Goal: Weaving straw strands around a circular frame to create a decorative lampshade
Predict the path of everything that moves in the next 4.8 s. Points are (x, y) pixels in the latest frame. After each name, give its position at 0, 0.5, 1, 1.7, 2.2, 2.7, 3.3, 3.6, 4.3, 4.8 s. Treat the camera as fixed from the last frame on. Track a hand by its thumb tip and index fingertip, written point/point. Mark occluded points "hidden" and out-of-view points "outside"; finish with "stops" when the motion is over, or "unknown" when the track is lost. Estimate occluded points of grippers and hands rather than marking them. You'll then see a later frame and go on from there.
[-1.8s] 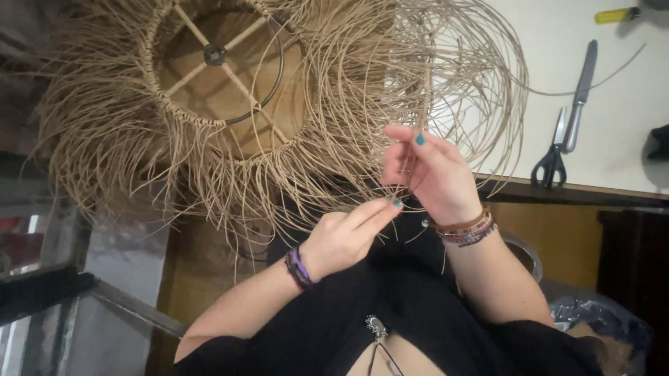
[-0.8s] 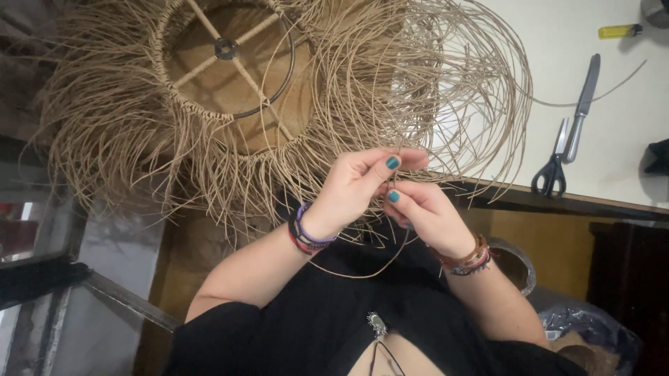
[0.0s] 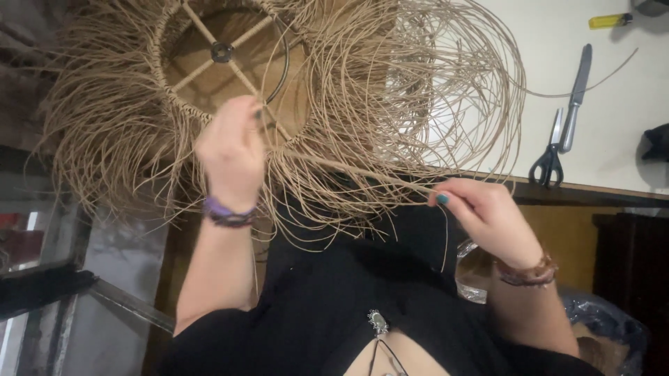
tan straw strand: (350, 170) (302, 221) (294, 178) (320, 219) (248, 114) (252, 114) (269, 114) (268, 126) (241, 159) (250, 133)
left hand: (250, 108)/(260, 104) (398, 213)/(402, 173) (247, 184)/(253, 188) (290, 136)/(304, 138) (238, 165)/(241, 148) (261, 138)/(257, 138) (254, 96)/(256, 101) (217, 100)/(204, 57) (193, 170)/(196, 148) (250, 142)/(251, 119)
right hand: (444, 197)/(431, 197) (401, 201)/(396, 206) (398, 178)/(391, 181) (368, 171)/(351, 174) (250, 100)/(243, 96) (249, 106)/(233, 74) (280, 129)/(282, 127) (280, 126)/(276, 125) (257, 138)/(251, 143) (260, 133)/(254, 142)

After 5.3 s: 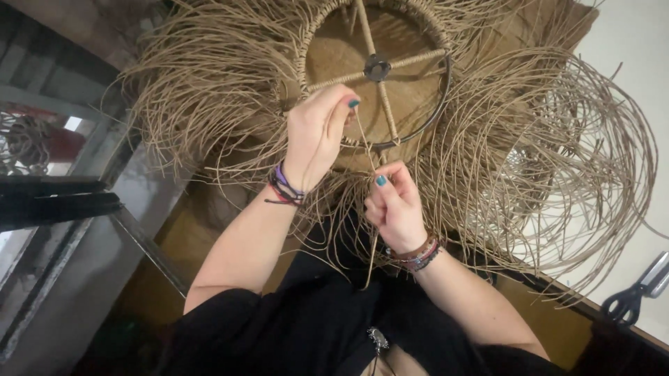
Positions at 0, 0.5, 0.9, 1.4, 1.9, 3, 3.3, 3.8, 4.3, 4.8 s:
tan straw strand: (369, 155) (364, 163) (344, 185) (325, 168) hidden hidden hidden hidden hidden hidden
tan straw strand: hidden hidden hidden hidden hidden (410, 250) (390, 256) (430, 145) (472, 316) (487, 357)
left hand: (350, 94)/(358, 107) (329, 106)/(351, 115) (334, 188)/(349, 204) (295, 192)/(315, 185) (387, 206)/(403, 197) (350, 155)/(364, 167) (363, 189)/(372, 206) (349, 218)/(346, 224) (421, 301)/(417, 303) (507, 213)/(537, 217)
right hand: (381, 176)/(379, 173) (372, 183)/(366, 182) (347, 239)/(344, 236) (358, 149)/(356, 141) (421, 240)/(418, 220) (581, 333)/(563, 338) (607, 269)/(586, 271) (668, 251)/(664, 249) (553, 239)/(531, 238) (539, 274)/(509, 277)

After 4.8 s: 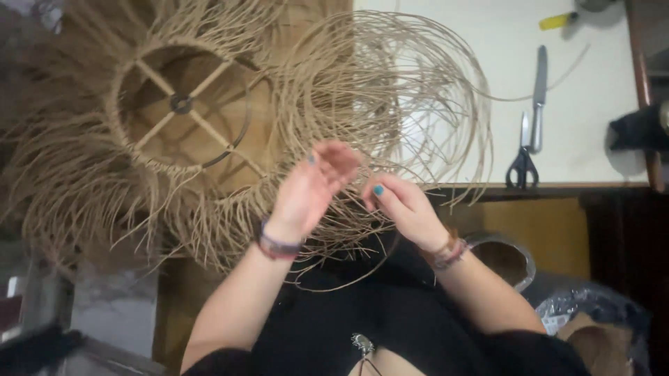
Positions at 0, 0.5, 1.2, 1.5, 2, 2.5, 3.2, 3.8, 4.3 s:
tan straw strand: (371, 272) (373, 247) (340, 206) (295, 207) (327, 219) (273, 214) (198, 175) (217, 165) (232, 173)
left hand: (315, 151)/(343, 141) (299, 151)/(315, 144) (279, 154)/(300, 162) (182, 174)/(195, 168) (316, 232)/(322, 220) (225, 230)/(233, 233) (218, 224)/(219, 207) (234, 181)/(216, 169) (239, 198)/(247, 193)
right hand: (373, 183)/(360, 199) (424, 183)/(404, 180) (363, 210)/(353, 205) (418, 210)/(405, 209) (350, 214)/(344, 216) (354, 202)/(346, 200) (231, 159)/(209, 156) (215, 151)/(220, 153) (261, 187)/(240, 182)

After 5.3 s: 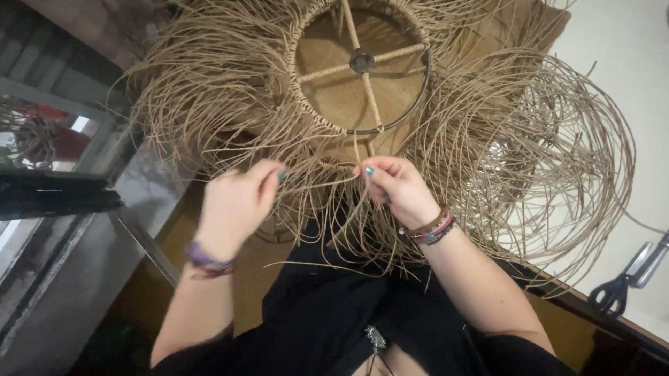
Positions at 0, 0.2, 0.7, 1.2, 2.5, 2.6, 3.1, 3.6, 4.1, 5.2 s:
tan straw strand: (340, 181) (334, 189) (361, 145) (349, 129) hidden hidden hidden hidden hidden hidden
tan straw strand: hidden hidden hidden hidden hidden hidden hidden (481, 208) (478, 277) (438, 353)
left hand: (277, 178)/(282, 172) (320, 241)/(317, 175) (347, 114)/(355, 117) (330, 67)/(339, 83) (273, 190)/(297, 186) (295, 190)/(309, 186) (472, 195)/(492, 190) (462, 109)/(482, 82) (447, 206)/(476, 194) (489, 264)/(499, 272)
right hand: (365, 168)/(358, 168) (351, 165)/(345, 168) (371, 155)/(372, 160) (362, 168)/(367, 175) (363, 187)/(357, 153) (403, 202)/(394, 188) (484, 208)/(490, 188) (552, 269)/(538, 265) (551, 231)/(535, 242) (566, 227)/(536, 214)

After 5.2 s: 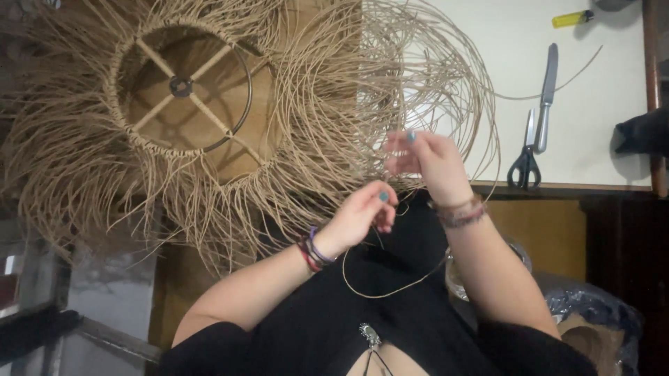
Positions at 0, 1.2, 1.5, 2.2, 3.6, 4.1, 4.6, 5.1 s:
tan straw strand: (371, 296) (357, 190) (361, 203) (349, 210) (325, 233) (324, 201) (274, 213) (206, 150)
left hand: (385, 196)/(396, 199) (296, 139)/(315, 139) (275, 138)/(296, 134) (342, 171)/(383, 169) (335, 232)/(296, 167) (290, 211)/(292, 212) (209, 225)/(218, 197) (215, 184)/(195, 154)
right hand: (413, 133)/(391, 134) (381, 196)/(374, 195) (406, 192)/(389, 184) (367, 207)/(356, 211) (361, 227)/(360, 227) (382, 197)/(384, 200) (324, 187)/(313, 188) (208, 131)/(205, 129)

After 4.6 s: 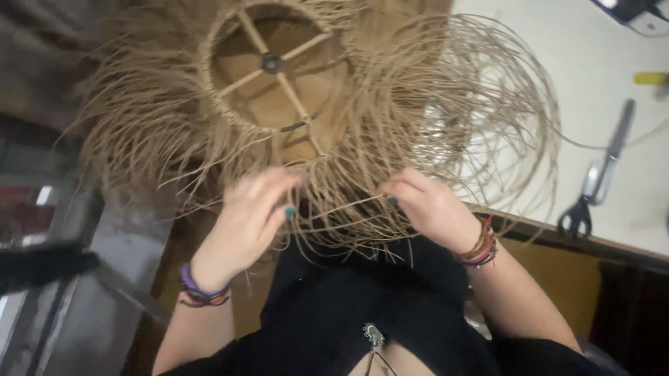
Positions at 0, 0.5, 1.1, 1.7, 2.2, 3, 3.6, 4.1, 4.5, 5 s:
tan straw strand: (340, 208) (285, 132) (300, 149) (303, 155) (289, 179) (293, 199) (286, 171) (280, 124) (275, 120) (273, 118)
left hand: (287, 206)/(299, 181) (286, 166)/(277, 134) (308, 194)/(307, 197) (246, 131)/(246, 89) (240, 197)/(255, 186) (284, 226)/(248, 172) (277, 152)/(284, 123) (254, 96)/(269, 106) (237, 74)/(252, 93) (224, 70)/(245, 84)
right hand: (395, 194)/(383, 192) (292, 114)/(289, 111) (320, 170)/(298, 162) (317, 158)/(314, 158) (297, 155)/(293, 164) (303, 159)/(300, 168) (309, 152)/(299, 162) (307, 152)/(308, 154) (310, 160)/(313, 162) (314, 167)/(317, 171)

